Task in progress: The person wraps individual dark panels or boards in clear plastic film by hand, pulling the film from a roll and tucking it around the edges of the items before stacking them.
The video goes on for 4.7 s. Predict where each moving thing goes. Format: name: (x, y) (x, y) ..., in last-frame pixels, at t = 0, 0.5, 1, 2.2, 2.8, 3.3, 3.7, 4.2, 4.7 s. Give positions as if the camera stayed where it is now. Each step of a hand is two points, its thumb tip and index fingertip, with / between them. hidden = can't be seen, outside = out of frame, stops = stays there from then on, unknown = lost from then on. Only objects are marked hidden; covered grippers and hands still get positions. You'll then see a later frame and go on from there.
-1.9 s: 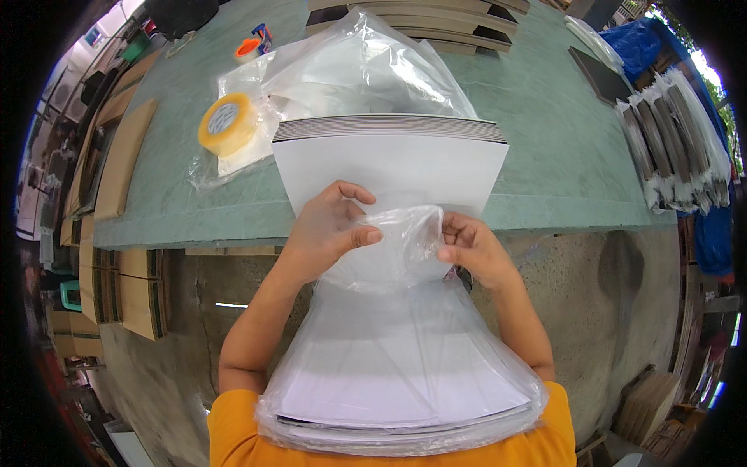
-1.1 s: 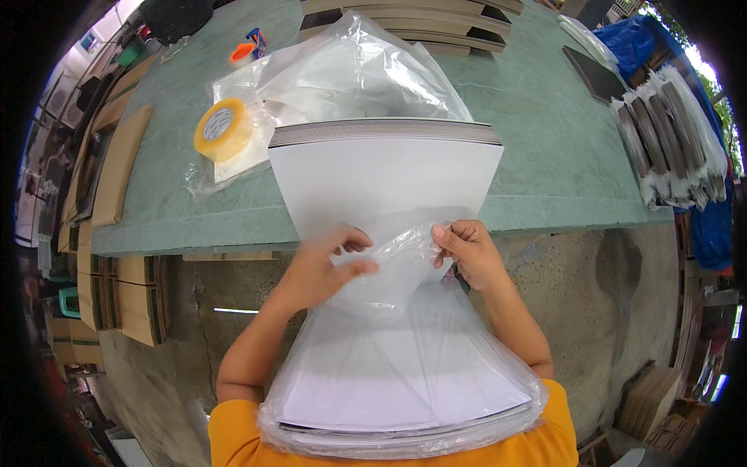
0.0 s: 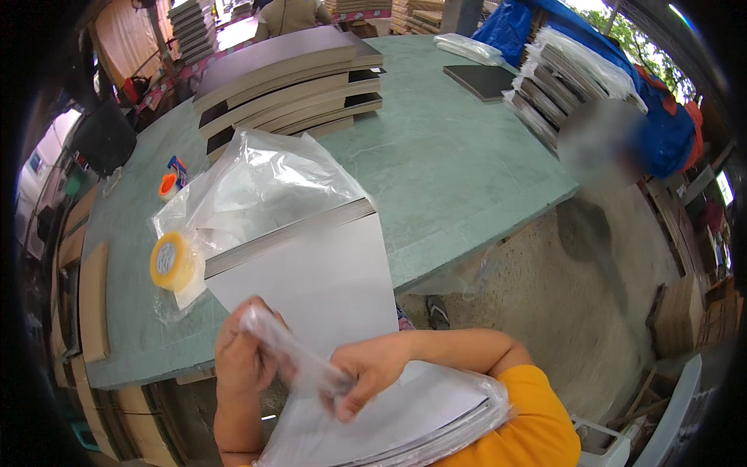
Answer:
clear plastic bag: (298, 356) (334, 340) (320, 344) (382, 399) (387, 420) (332, 409) (363, 413) stops
black and white board: (321, 286) (321, 286) (321, 286) (383, 398) (388, 420) (331, 409) (363, 413) stops
left hand: (264, 325)/(284, 340) (306, 418)/(306, 395) (281, 392)/(275, 385) (277, 367)/(284, 373) (295, 380)/(296, 378) (327, 458)/(346, 445) (326, 334)/(328, 322) (327, 178)/(332, 179) (287, 198)/(287, 181)
right hand: (338, 400)/(347, 398) (405, 326)/(403, 318) (408, 329)/(405, 325) (413, 325)/(407, 326) (414, 326)/(411, 331) (453, 421)/(413, 439) (372, 373)/(363, 367) (368, 370)/(359, 365) (367, 367)/(360, 362)

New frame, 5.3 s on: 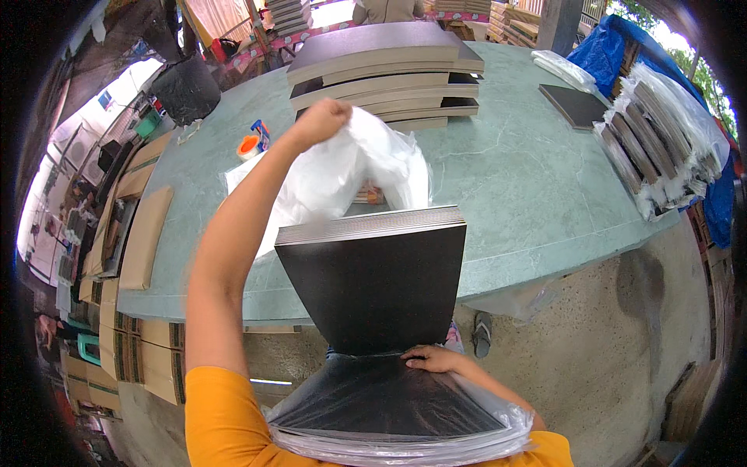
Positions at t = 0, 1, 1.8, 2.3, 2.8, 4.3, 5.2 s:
bunch of clear plastic bags: (333, 158) (369, 304) (367, 319) (374, 310) (384, 319) (360, 301) (324, 333)
left hand: (348, 117)/(345, 123) (337, 281)/(345, 285) (304, 289)/(304, 277) (380, 276)/(377, 255) (404, 319)/(412, 279) (414, 336)/(412, 317) (403, 336)/(393, 331)
right hand: (408, 365)/(403, 358) (415, 311)/(400, 326) (430, 295)/(433, 293) (431, 324)/(428, 314) (441, 306)/(439, 307) (432, 295)/(418, 301) (399, 297)/(404, 316)

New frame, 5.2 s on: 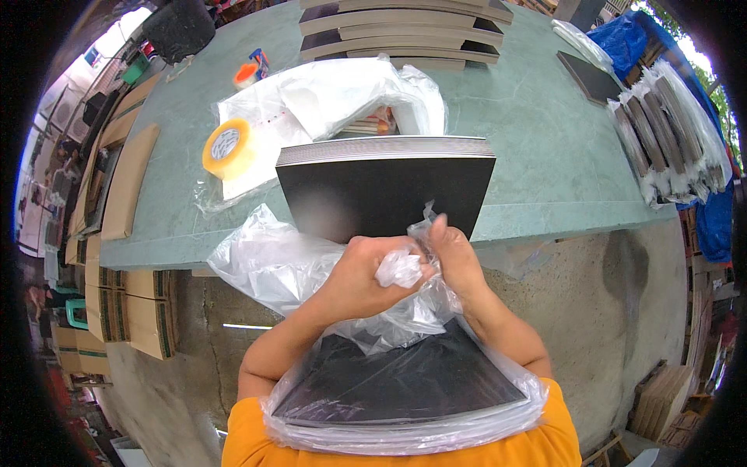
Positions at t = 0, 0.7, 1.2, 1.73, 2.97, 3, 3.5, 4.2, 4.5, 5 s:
black and white board: (385, 204) (385, 204) (385, 204) (385, 204) (404, 330) (405, 331) (385, 340) (398, 371) stops
bunch of clear plastic bags: (321, 274) (270, 237) (267, 276) (251, 241) (270, 286) (279, 291) (276, 307) (305, 280) (337, 275) (336, 277)
clear plastic bag: hidden (423, 244) (425, 302) (397, 271) (405, 333) (405, 334) (384, 340) (398, 371) stops
left hand: (422, 279)/(410, 272) (425, 289)/(416, 267) (313, 329)/(326, 317) (322, 311)/(326, 302) (329, 303)/(329, 295) (333, 301)/(331, 292) (349, 416)/(374, 407) (347, 210)/(340, 213) (368, 240)/(350, 238) (385, 272)/(370, 266)
right hand: (420, 233)/(422, 257) (428, 268)/(432, 220) (458, 351)/(439, 342) (480, 292)/(472, 276) (454, 295)/(449, 292) (450, 293)/(446, 290) (443, 391)/(406, 372) (419, 300)/(411, 280) (428, 294)/(429, 268) (417, 293)/(414, 279)

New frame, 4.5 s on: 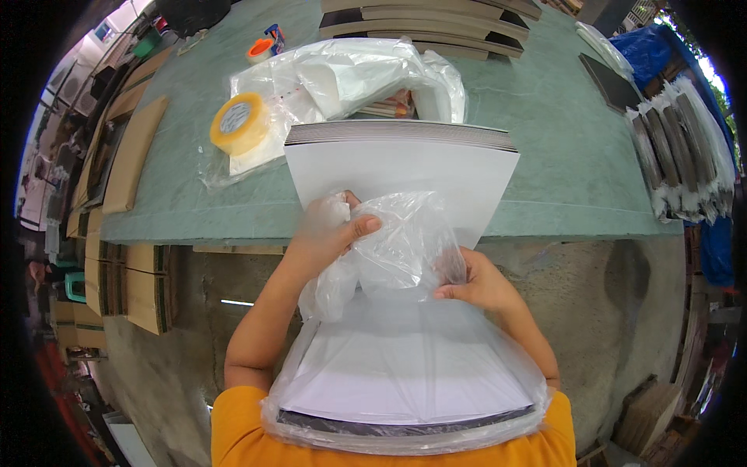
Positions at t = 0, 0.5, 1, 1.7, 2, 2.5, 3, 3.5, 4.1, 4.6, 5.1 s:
black and white board: (403, 181) (403, 181) (403, 181) (403, 181) (403, 181) (403, 181) (385, 217) (409, 293) (389, 346) (413, 366) (413, 366)
bunch of clear plastic bags: (344, 259) (344, 261) (320, 266) (260, 259) (306, 297) (261, 263) (225, 209) (268, 272) (283, 260) (335, 263) (355, 258)
clear plastic bag: hidden (429, 262) (471, 236) (456, 257) (500, 278) (396, 267) (385, 198) (408, 296) (384, 343) (413, 366) (413, 366)
left hand: (381, 224)/(361, 221) (396, 260)/(380, 251) (448, 273)/(437, 263) (395, 229)/(394, 231) (369, 284)/(373, 281) (321, 310)/(317, 303) (270, 196)/(295, 148) (327, 289)/(332, 283) (382, 376)/(394, 368) (366, 183)/(370, 188) (392, 238)/(381, 188)
right hand: (437, 285)/(440, 257) (428, 283)/(426, 268) (472, 225)/(454, 255) (441, 289)/(427, 266) (502, 334)/(472, 321) (492, 253)/(490, 229) (534, 214)/(519, 169) (460, 283)/(461, 285) (441, 387)/(404, 373) (427, 272)/(427, 268) (442, 333)/(437, 305)

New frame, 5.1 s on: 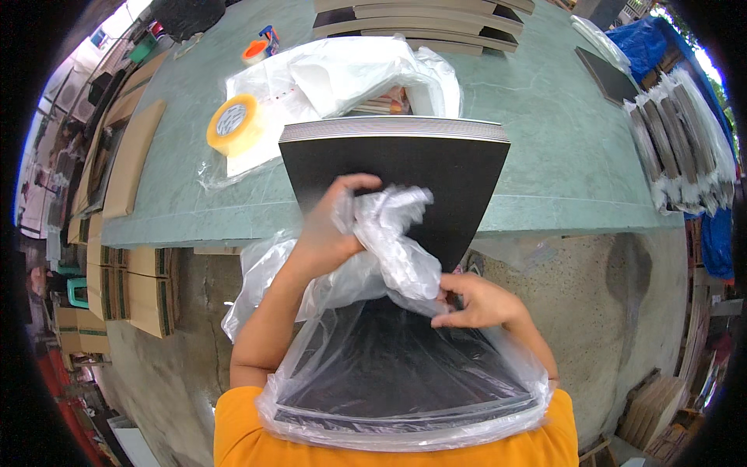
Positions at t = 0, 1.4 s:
left hand: (386, 235)/(374, 186) (336, 230)/(329, 210)
right hand: (440, 330)/(434, 302) (457, 240)/(456, 230)

